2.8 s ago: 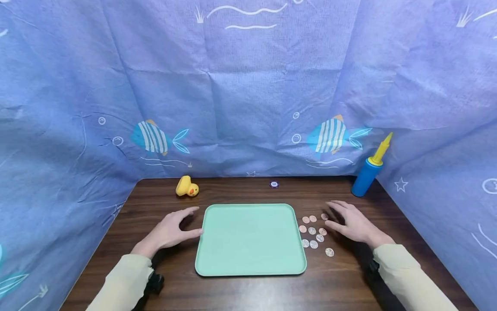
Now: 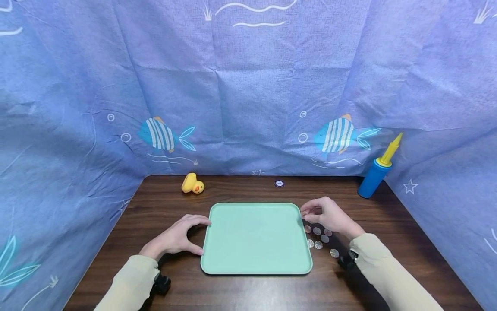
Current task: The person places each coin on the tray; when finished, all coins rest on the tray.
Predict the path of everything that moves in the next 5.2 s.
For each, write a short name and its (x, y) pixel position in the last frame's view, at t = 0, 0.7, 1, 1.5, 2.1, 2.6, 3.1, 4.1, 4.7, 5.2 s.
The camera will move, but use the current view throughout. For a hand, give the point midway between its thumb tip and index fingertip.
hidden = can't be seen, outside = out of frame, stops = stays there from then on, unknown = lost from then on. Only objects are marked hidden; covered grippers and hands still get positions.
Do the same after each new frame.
dark copper coin: (303, 217) (271, 223) (259, 222) (249, 224) (246, 223) stops
right hand: (304, 216) (273, 224) (260, 223) (248, 226) (244, 224) (242, 222) (253, 221) (311, 218) (325, 230) (326, 233)

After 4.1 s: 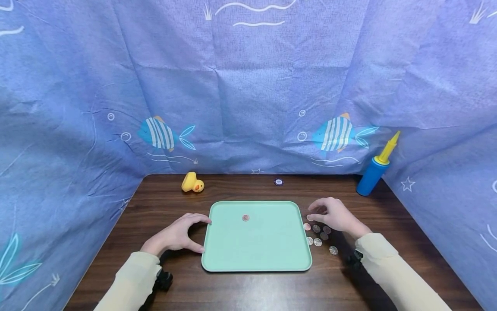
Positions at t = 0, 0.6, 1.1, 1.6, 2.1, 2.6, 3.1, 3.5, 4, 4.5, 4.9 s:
shiny copper coin: (327, 229) (327, 229) (326, 229) (326, 228) (327, 228) (327, 228) (328, 229) (327, 228) (311, 217) (290, 216) (275, 213)
right hand: (311, 215) (324, 228) (325, 231) (325, 230) (326, 232) (326, 231) (327, 232) (327, 231) (314, 222) (290, 217) (275, 215)

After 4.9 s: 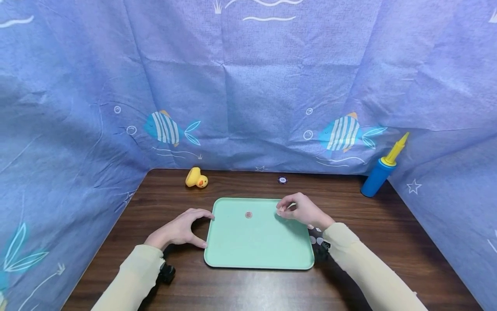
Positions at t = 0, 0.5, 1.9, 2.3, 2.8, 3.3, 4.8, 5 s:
shiny copper coin: (280, 212) (266, 215) (260, 215) stops
right hand: (279, 213) (267, 216) (258, 217) (258, 217) (261, 217) (282, 214) (321, 217) (321, 217)

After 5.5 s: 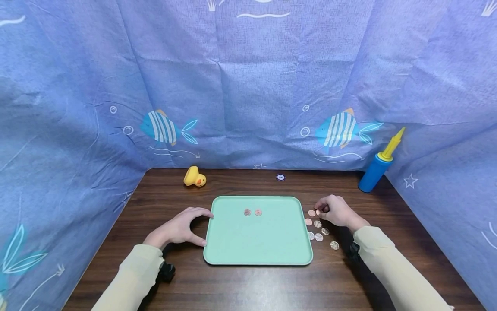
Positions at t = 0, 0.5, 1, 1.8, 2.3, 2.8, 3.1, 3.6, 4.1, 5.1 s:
shiny copper coin: (318, 212) (318, 211) (319, 212) (316, 209) (304, 207) (289, 208) (280, 209) (275, 213) (272, 212) (270, 213)
right hand: (319, 213) (319, 214) (319, 215) (315, 210) (303, 209) (289, 210) (281, 212) (275, 215) (271, 214) (270, 214)

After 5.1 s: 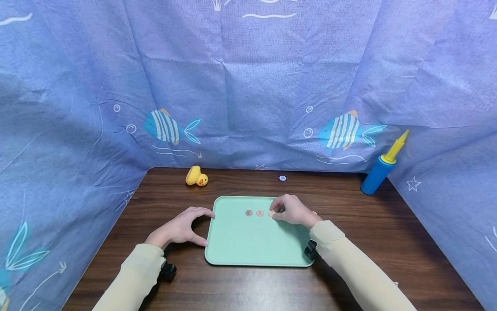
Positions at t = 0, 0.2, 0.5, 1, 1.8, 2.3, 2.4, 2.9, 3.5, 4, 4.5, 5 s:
shiny copper coin: (315, 213) hidden hidden hidden (313, 214) (313, 213) (313, 213) (313, 213) (315, 214) (316, 214) (306, 209) (283, 213)
right hand: (272, 215) (276, 214) (288, 210) (309, 211) (313, 215) (314, 215) (313, 215) (314, 216) (316, 217) (315, 216) (306, 211) (283, 216)

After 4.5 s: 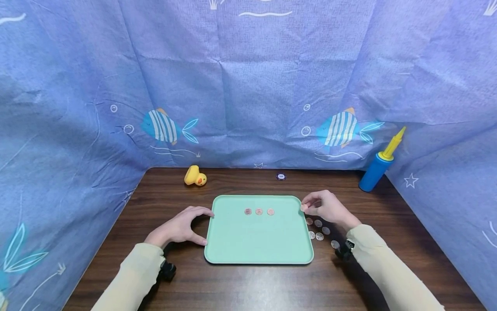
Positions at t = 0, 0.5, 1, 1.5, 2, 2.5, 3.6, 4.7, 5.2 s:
shiny copper coin: (304, 207) (281, 212) (261, 218) (254, 222) (252, 222) (250, 221) stops
right hand: (304, 209) (281, 214) (260, 220) (252, 226) (251, 224) (249, 223) (255, 221) (305, 214) (307, 222)

